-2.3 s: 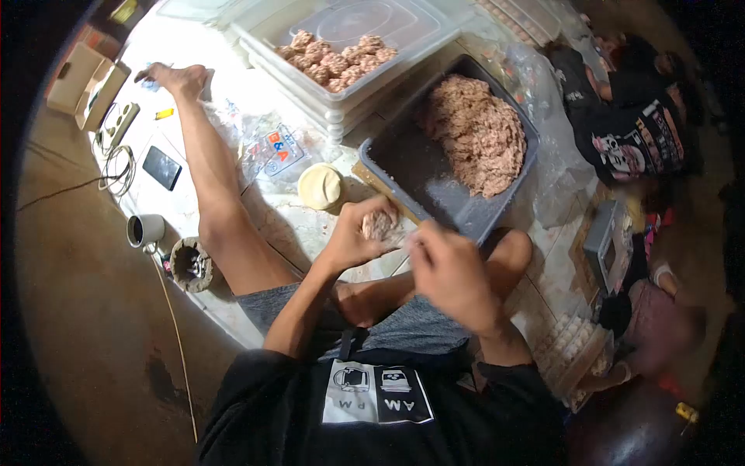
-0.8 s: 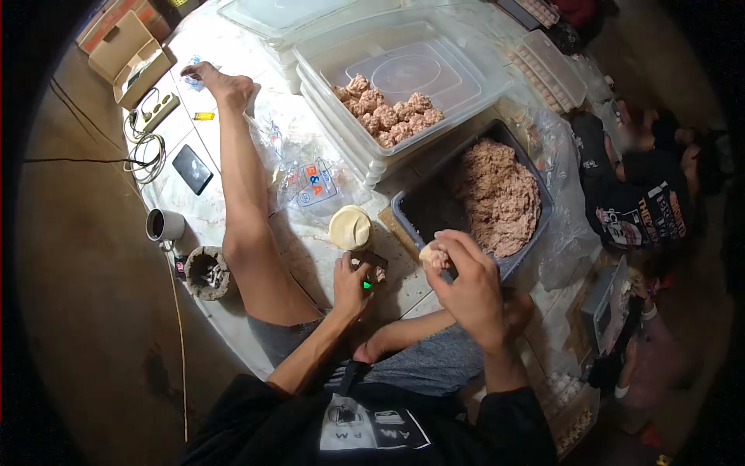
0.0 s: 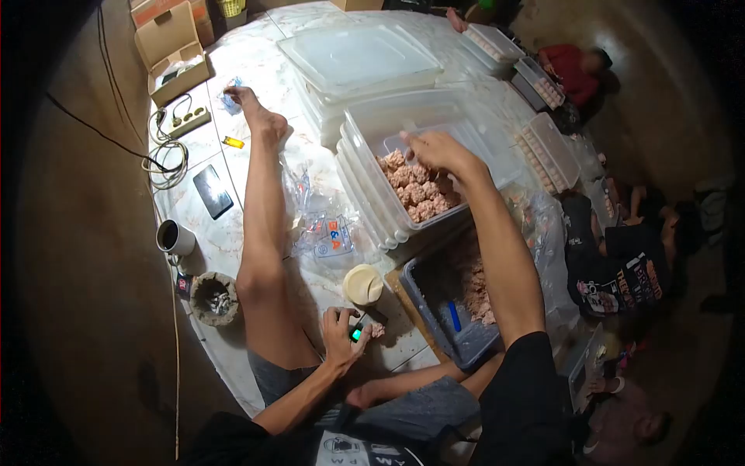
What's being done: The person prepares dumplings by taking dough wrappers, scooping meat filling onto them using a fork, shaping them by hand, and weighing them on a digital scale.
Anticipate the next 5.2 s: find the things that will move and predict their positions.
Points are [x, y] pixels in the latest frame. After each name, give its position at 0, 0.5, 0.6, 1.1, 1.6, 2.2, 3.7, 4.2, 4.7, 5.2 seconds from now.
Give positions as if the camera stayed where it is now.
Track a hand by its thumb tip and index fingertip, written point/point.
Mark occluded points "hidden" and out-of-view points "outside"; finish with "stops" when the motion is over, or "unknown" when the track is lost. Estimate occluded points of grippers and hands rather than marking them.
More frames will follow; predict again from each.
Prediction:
blue-handled fork: [452, 309] [452, 309] [452, 309] [452, 309] [452, 309] [452, 309] [452, 309] [449, 302] [476, 278] [465, 280]
meat dumpling: [376, 330] [376, 330] [376, 330] [376, 330] [376, 330] [373, 328] [413, 155] stops
dough wrapper with meat filling: hidden hidden hidden hidden hidden hidden [362, 283] [362, 279] [358, 236] [414, 312]
left hand: [369, 327]/[355, 315] [314, 336]/[306, 319] [273, 361]/[263, 337] unknown
right hand: [401, 134]/[416, 155] [431, 334]/[430, 326] [426, 346]/[426, 337] [413, 358]/[413, 348] [402, 358]/[404, 333] [364, 345]/[371, 319] [456, 230]/[460, 234] [447, 306]/[458, 308] [477, 297]/[478, 289] [455, 291]/[454, 295]

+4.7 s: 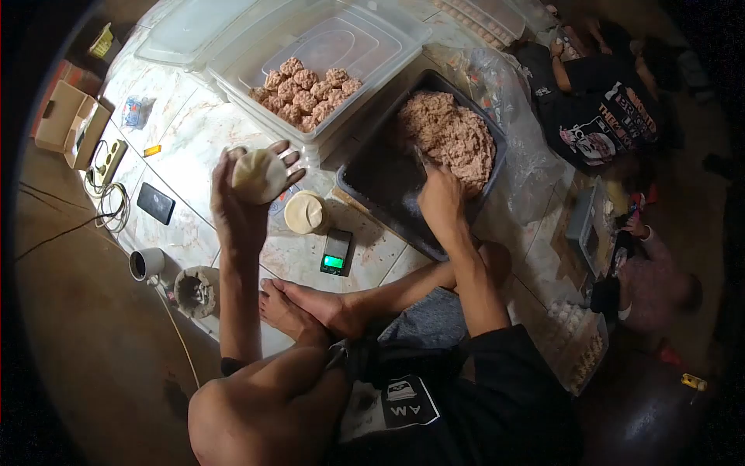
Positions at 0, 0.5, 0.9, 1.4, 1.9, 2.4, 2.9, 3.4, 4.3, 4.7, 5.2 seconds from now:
blue-handled fork: [421, 160] [412, 166] [405, 171] [397, 177] [393, 228] [387, 241] [380, 237] [419, 173] [366, 241] [387, 215] [385, 218]
dough wrapper with meat filling: [258, 176] [368, 219] [362, 219] [352, 229] [356, 206] [332, 216] [336, 226] [320, 222] [331, 224] [366, 247] [359, 261]
left hand: [230, 158]/[256, 146] [370, 203]/[378, 196] [368, 207]/[370, 195] [349, 213]/[360, 207] [374, 199]/[380, 197] [294, 195]/[343, 196] [298, 201]/[348, 200] [294, 205]/[328, 196] [291, 202]/[343, 203] [334, 208]/[378, 211] [292, 215]/[345, 199]
right hand: [429, 180]/[429, 171] [406, 181]/[408, 185] [400, 186]/[401, 188] [400, 180]/[400, 177] [397, 230]/[402, 234] [401, 246]/[404, 246] [393, 242]/[397, 244] [420, 193]/[423, 188] [382, 247]/[385, 249] [376, 232]/[389, 230] [373, 244]/[373, 245]

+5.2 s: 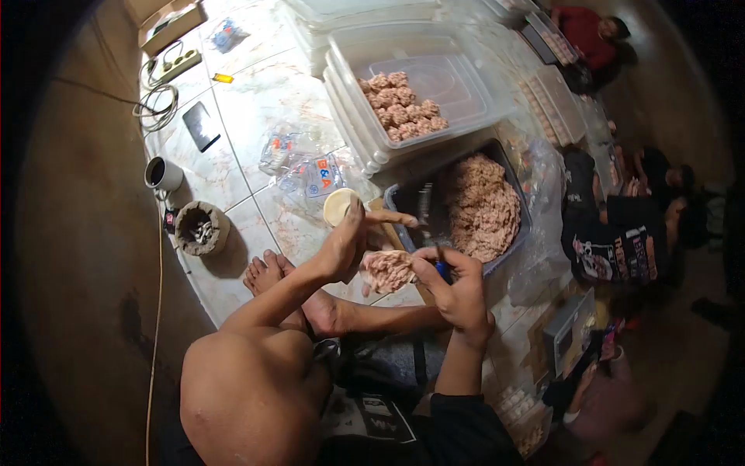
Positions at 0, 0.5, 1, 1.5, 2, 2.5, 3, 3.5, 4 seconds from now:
blue-handled fork: [433, 242] [401, 251] [405, 257] [414, 257] [441, 244] [429, 269] [468, 239] [484, 247] [470, 255]
dough wrapper with meat filling: [387, 270] [377, 230] [372, 223] [381, 241] [380, 219] [372, 230] [389, 248] [382, 240] [325, 207]
left hand: [362, 201]/[401, 212] [402, 242]/[383, 226] [408, 251]/[378, 221] [403, 256]/[399, 232] [413, 243]/[386, 219] [403, 248]/[393, 236] [411, 259]/[397, 239] [408, 257]/[389, 247] [368, 213]/[343, 215]
right hand: [418, 259]/[414, 260] [400, 264]/[394, 256] [415, 267]/[412, 250] [424, 269]/[419, 255] [448, 259]/[444, 251] [444, 278]/[443, 276] [476, 248]/[473, 247] [487, 251]/[485, 255] [471, 267]/[471, 259]

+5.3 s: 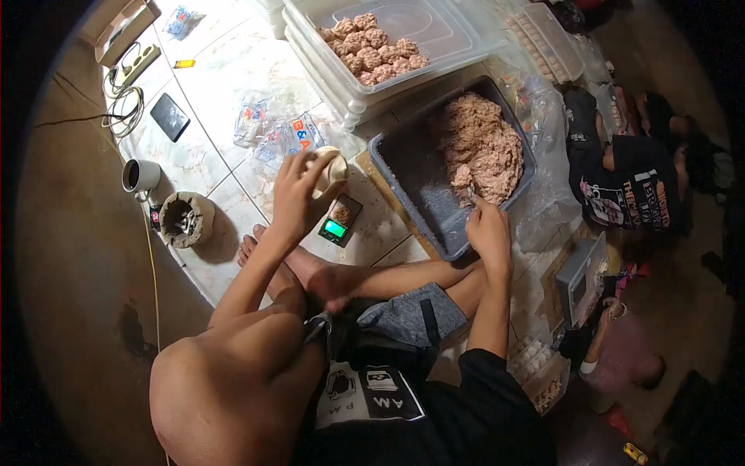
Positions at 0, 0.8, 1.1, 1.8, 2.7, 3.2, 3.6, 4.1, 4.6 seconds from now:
blue-handled fork: [475, 200] [461, 201] [397, 213] [393, 219] [392, 216] [391, 215] [371, 214] [444, 183] [400, 197]
dough wrapper with meat filling: [327, 167] [314, 144] [352, 177] [342, 189] [335, 177] [350, 187] [350, 190] [370, 225] [364, 224]
left hand: [338, 178]/[333, 157] [295, 114]/[329, 115] [340, 138]/[378, 154] [302, 154]/[354, 159] [318, 154]/[352, 157] [313, 151]/[367, 164] [315, 148]/[370, 173] [339, 163]/[398, 181] [352, 173]/[363, 166]
right hand: [477, 210]/[475, 198] [465, 223]/[465, 197] [406, 227]/[401, 202] [404, 238]/[397, 224] [462, 202]/[464, 199] [407, 229]/[399, 214] [390, 230]/[383, 209] [410, 202]/[409, 209] [379, 219]/[378, 202]

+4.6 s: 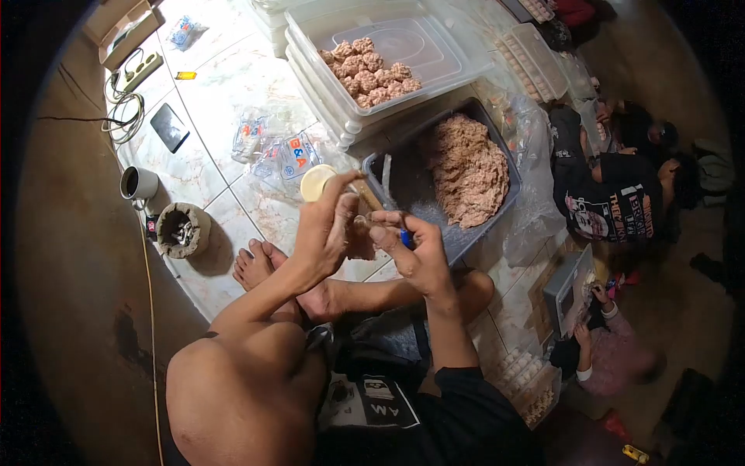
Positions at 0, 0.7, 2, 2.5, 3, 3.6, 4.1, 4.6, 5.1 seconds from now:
blue-handled fork: [393, 212] [384, 237] hidden [382, 257] [393, 237] [376, 244] [425, 207] [406, 211] [406, 211]
dough wrapper with meat filling: [360, 238] [354, 215] [352, 219] [346, 212] [358, 216] [353, 222] [322, 215] [286, 225] [281, 213]
left hand: [350, 189]/[360, 184] [376, 223]/[362, 209] [393, 245]/[370, 216] [388, 238]/[368, 210] [364, 221]/[361, 209] [371, 230]/[364, 222] [356, 216]/[337, 209] [322, 215]/[303, 220] [319, 214]/[309, 208]
right hand: [374, 232]/[373, 217] [383, 245]/[375, 237] [400, 263]/[395, 257] [390, 263]/[390, 258] [410, 242]/[413, 247] [407, 246]/[409, 248] [436, 206]/[437, 209] [321, 234]/[330, 218] [328, 246]/[326, 235]

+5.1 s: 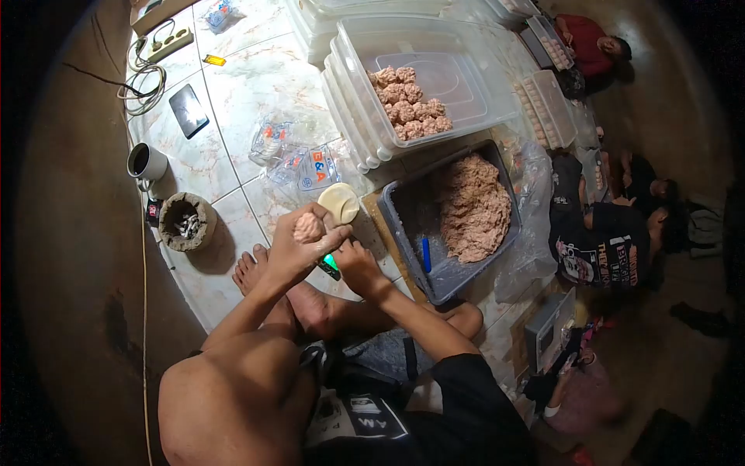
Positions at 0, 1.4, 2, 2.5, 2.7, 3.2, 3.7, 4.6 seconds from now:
dough wrapper with meat filling: [307, 228] [358, 245] [345, 251] [343, 249] [342, 248] [342, 247] [349, 236] [424, 75]
left hand: [346, 236]/[335, 228] [349, 245]/[335, 183] [307, 204]/[333, 198] [310, 205]/[335, 208] [310, 206]/[334, 209] [307, 207]/[334, 211] [300, 205]/[324, 211] [296, 217]/[298, 225]
right hand: [334, 263]/[334, 252] [352, 261]/[349, 219] [344, 260]/[349, 241] [356, 267]/[347, 241] [358, 263]/[340, 243] [344, 262]/[338, 253] [361, 251]/[348, 233] [406, 39]/[411, 64]

